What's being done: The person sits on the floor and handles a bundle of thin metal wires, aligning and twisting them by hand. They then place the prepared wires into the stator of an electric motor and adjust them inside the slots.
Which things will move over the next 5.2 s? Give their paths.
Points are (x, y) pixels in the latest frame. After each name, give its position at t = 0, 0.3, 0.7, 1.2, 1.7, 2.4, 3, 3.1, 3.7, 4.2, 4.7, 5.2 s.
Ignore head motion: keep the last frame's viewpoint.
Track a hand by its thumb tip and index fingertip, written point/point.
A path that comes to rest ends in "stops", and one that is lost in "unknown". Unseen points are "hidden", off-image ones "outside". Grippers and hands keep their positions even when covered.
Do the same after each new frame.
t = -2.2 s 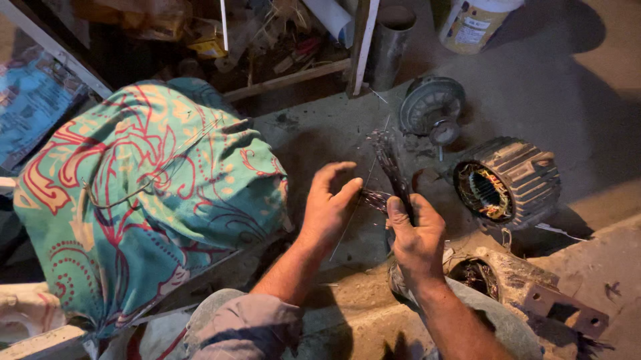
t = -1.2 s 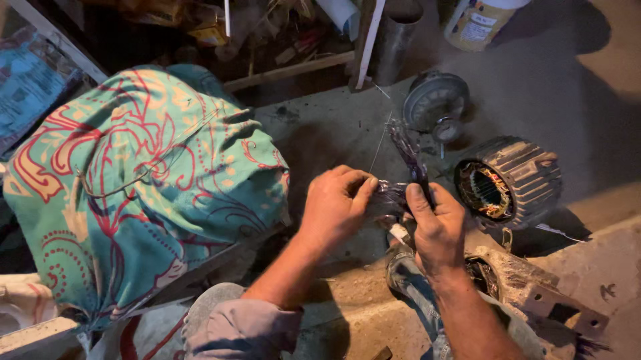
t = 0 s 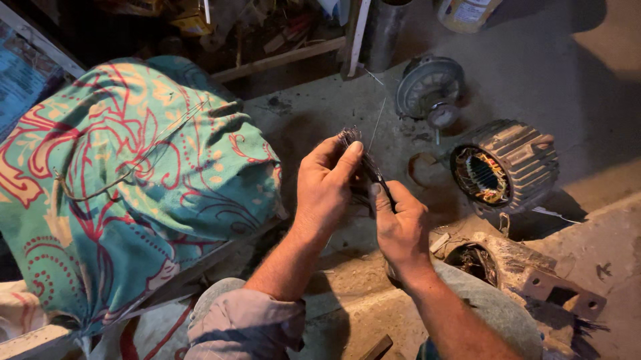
bundle of dark metal wires: (369, 175) (372, 177) (382, 176) (389, 173) (389, 174) (388, 170) (379, 170) (379, 169) (374, 171) (372, 171) (385, 169) (388, 169)
left hand: (357, 147)/(362, 149) (356, 152)/(362, 139) (370, 156)/(364, 147) (380, 165)/(359, 124) (383, 165)/(353, 121) (383, 167)/(364, 120) (371, 159)/(347, 149) (370, 159)/(354, 139) (362, 150)/(349, 129) (356, 153)/(342, 131) (363, 155)/(353, 151) (372, 158)/(349, 129)
right hand: (375, 186)/(372, 196) (379, 184)/(367, 196) (393, 187)/(369, 194) (396, 183)/(370, 186) (400, 186)/(383, 204) (393, 185)/(373, 190) (385, 184)/(366, 189) (381, 185)/(367, 189) (376, 187)/(374, 193) (377, 185)/(377, 189) (383, 181)/(382, 185) (385, 183)/(376, 181)

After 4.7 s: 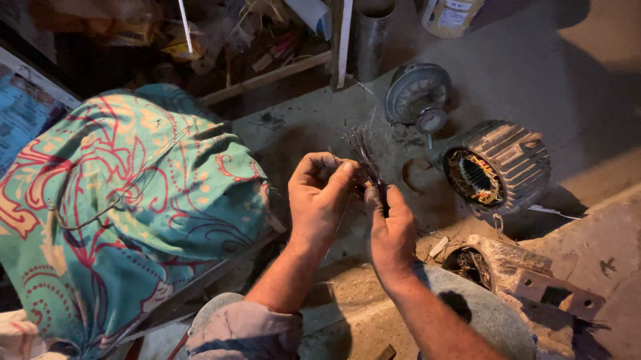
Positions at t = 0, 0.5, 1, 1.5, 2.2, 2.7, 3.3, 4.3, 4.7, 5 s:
bundle of dark metal wires: (372, 177) (374, 177) (372, 179) (364, 182) (362, 183) (364, 182) (361, 185) (360, 182) (363, 185) (376, 183)
left hand: (348, 165)/(339, 161) (356, 168)/(332, 141) (351, 168)/(326, 148) (343, 166)/(319, 152) (340, 166)/(313, 157) (347, 168)/(303, 130) (333, 174)/(317, 142) (352, 201)/(342, 170) (354, 173)/(349, 170) (369, 181)/(364, 178)
right hand: (370, 189)/(371, 192) (372, 191)/(365, 190) (370, 192)/(361, 191) (365, 198)/(357, 201) (360, 200)/(347, 193) (361, 197)/(354, 207) (356, 196)/(351, 205) (362, 191)/(357, 202) (363, 198)/(355, 201) (376, 199)/(362, 198)

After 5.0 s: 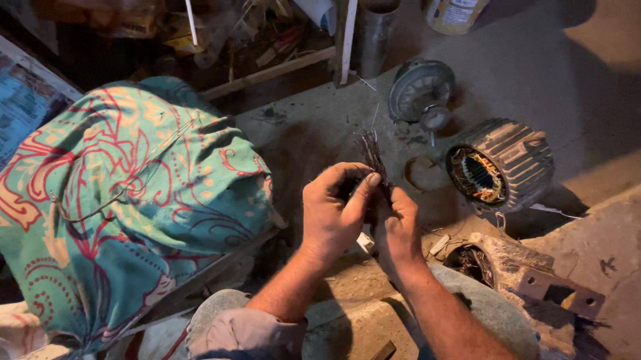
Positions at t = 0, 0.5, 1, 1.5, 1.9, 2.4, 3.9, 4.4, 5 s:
bundle of dark metal wires: (381, 180) (379, 184) (375, 178) (370, 178) (365, 181) (376, 179) stops
left hand: (374, 177)/(369, 174) (365, 170)/(356, 165) (350, 173)/(336, 142) (353, 185)/(349, 148) (351, 161)/(351, 163) (364, 172)/(350, 152) (355, 171)/(340, 150) (358, 171)/(336, 168) (362, 168)/(346, 151)
right hand: (379, 195)/(365, 195) (375, 190)/(363, 187) (373, 187)/(366, 179) (371, 189)/(362, 191) (368, 196)/(358, 193) (375, 190)/(364, 188) (376, 188)/(365, 192) (378, 189)/(367, 193) (375, 185)/(365, 187)

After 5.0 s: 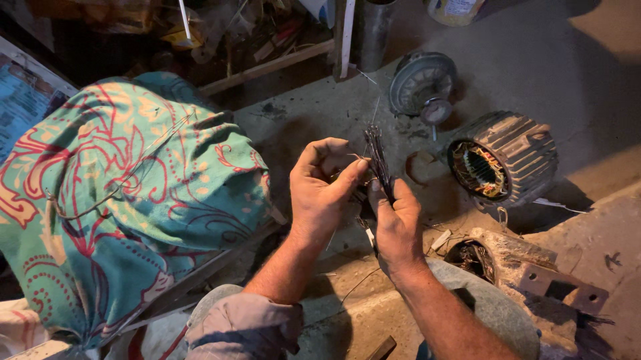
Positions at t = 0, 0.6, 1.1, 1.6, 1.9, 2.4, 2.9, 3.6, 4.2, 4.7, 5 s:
bundle of dark metal wires: (379, 175) (378, 176) (376, 175) (377, 176) (378, 176) (360, 175) (371, 181) (378, 178) (379, 176) stops
left hand: (360, 163)/(344, 145) (363, 160)/(336, 165) (361, 163)/(342, 149) (340, 155)/(331, 157) (349, 163)/(327, 151) (344, 168)/(322, 127) (362, 163)/(339, 138) (363, 171)/(336, 152) (369, 168)/(345, 147) (368, 166)/(341, 130) (368, 164)/(352, 133)
right hand: (375, 180)/(364, 182) (377, 181)/(366, 184) (376, 179)/(364, 185) (378, 181)/(368, 188) (380, 182)/(373, 192) (362, 185)/(356, 191) (375, 186)/(361, 186) (376, 188)/(366, 191) (379, 185)/(367, 188) (380, 184)/(370, 184) (381, 180)/(369, 174)

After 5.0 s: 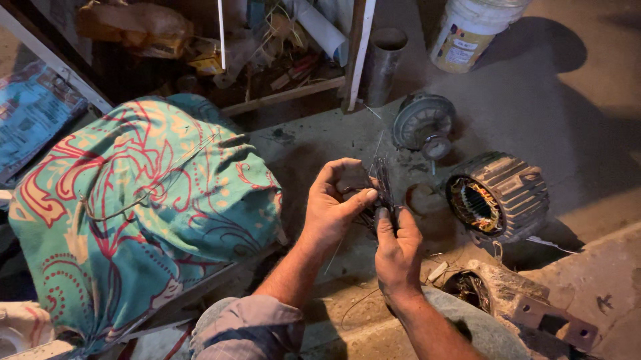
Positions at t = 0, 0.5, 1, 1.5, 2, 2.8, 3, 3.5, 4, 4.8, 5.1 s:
bundle of dark metal wires: (383, 201) (382, 201) (382, 201) (383, 200) (383, 201) (383, 201) (384, 200) (385, 201) (383, 201) (404, 201) (398, 196)
left hand: (373, 193)/(359, 163) (372, 191)/(351, 173) (373, 192)/(360, 165) (372, 192)/(354, 167) (371, 194)/(353, 164) (372, 191)/(355, 174) (373, 190)/(355, 175) (373, 191)/(351, 179) (375, 190)/(365, 159) (377, 204)/(373, 196) (373, 200)/(366, 177)
right hand: (384, 208)/(372, 202) (383, 208)/(371, 203) (382, 209)/(371, 201) (383, 209)/(372, 202) (383, 208)/(372, 201) (384, 209)/(373, 203) (384, 209)/(372, 206) (385, 210)/(372, 206) (383, 212)/(373, 198) (403, 206)/(398, 208) (397, 203)/(389, 211)

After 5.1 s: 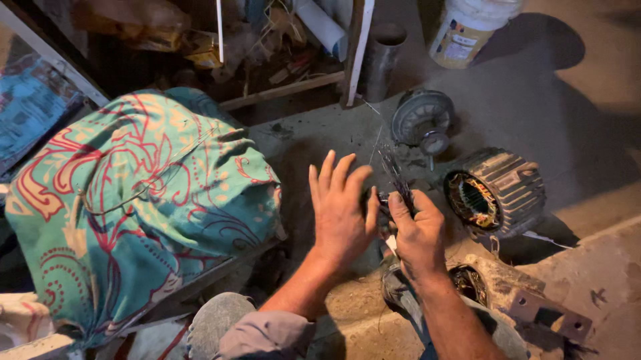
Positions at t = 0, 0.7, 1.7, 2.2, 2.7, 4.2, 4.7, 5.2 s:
bundle of dark metal wires: (397, 191) (386, 199) (400, 198) (396, 198) (388, 201) (404, 204) (423, 216) (393, 218)
left hand: (371, 195)/(364, 171) (380, 183)/(362, 154) (381, 193)/(361, 152) (371, 182)/(368, 156) (366, 172)/(359, 169) (377, 224)/(392, 204) (400, 249)/(408, 216) (386, 199)/(386, 182)
right hand: (396, 198)/(387, 206) (397, 205)/(386, 203) (406, 203)/(390, 198) (399, 200)/(385, 205) (397, 201)/(383, 205) (405, 197)/(400, 212) (433, 190)/(425, 204) (406, 196)/(388, 210)

